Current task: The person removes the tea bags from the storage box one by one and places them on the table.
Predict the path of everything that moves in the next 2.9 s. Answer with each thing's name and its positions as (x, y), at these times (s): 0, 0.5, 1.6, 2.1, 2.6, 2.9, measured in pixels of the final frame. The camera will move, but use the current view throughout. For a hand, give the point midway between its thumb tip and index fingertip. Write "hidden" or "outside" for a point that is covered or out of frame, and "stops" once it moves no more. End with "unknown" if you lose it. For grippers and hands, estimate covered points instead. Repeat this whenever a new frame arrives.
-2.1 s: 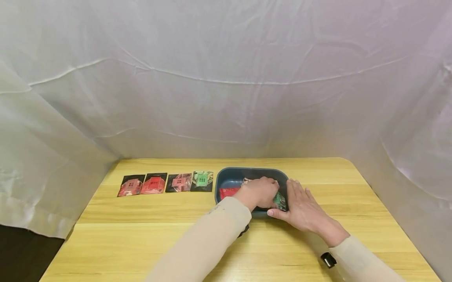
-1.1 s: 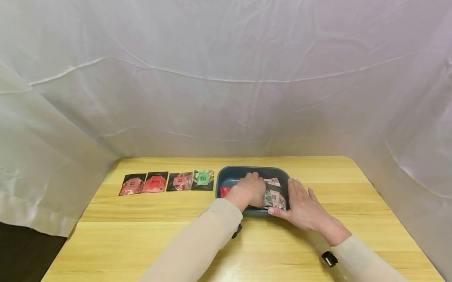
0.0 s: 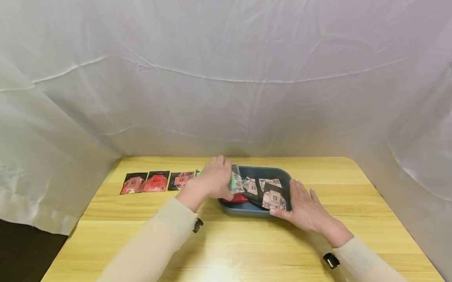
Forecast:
green and black tea bag: (234, 181) (203, 191) (205, 206) (205, 206) (205, 206) (201, 212)
left hand: (233, 181) (203, 189) (206, 204) (207, 203) (208, 203) (219, 192)

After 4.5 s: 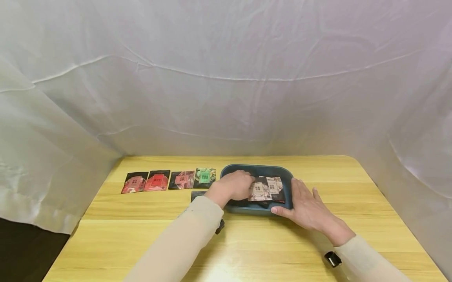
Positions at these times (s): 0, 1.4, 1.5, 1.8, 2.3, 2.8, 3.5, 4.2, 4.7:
beige patterned tea bag: (259, 190) (260, 190) (259, 189) (256, 188) (246, 193) (234, 200) (224, 203) (179, 200) (177, 204)
left hand: (256, 187) (258, 187) (258, 186) (254, 183) (243, 191) (232, 197) (221, 202) (178, 196) (177, 201)

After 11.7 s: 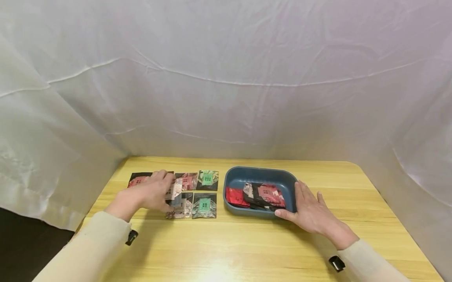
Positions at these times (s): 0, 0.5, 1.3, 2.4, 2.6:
beige and black tea bag: (174, 191) (158, 202) (160, 203) (156, 210) (156, 210)
left hand: (175, 194) (157, 204) (159, 204) (175, 191) (195, 180)

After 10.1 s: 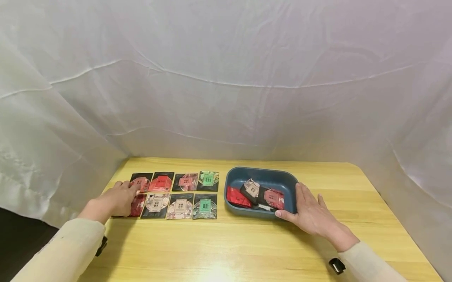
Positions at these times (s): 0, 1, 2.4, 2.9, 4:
left hand: (136, 195) (249, 184) (272, 204) (274, 205) (267, 198)

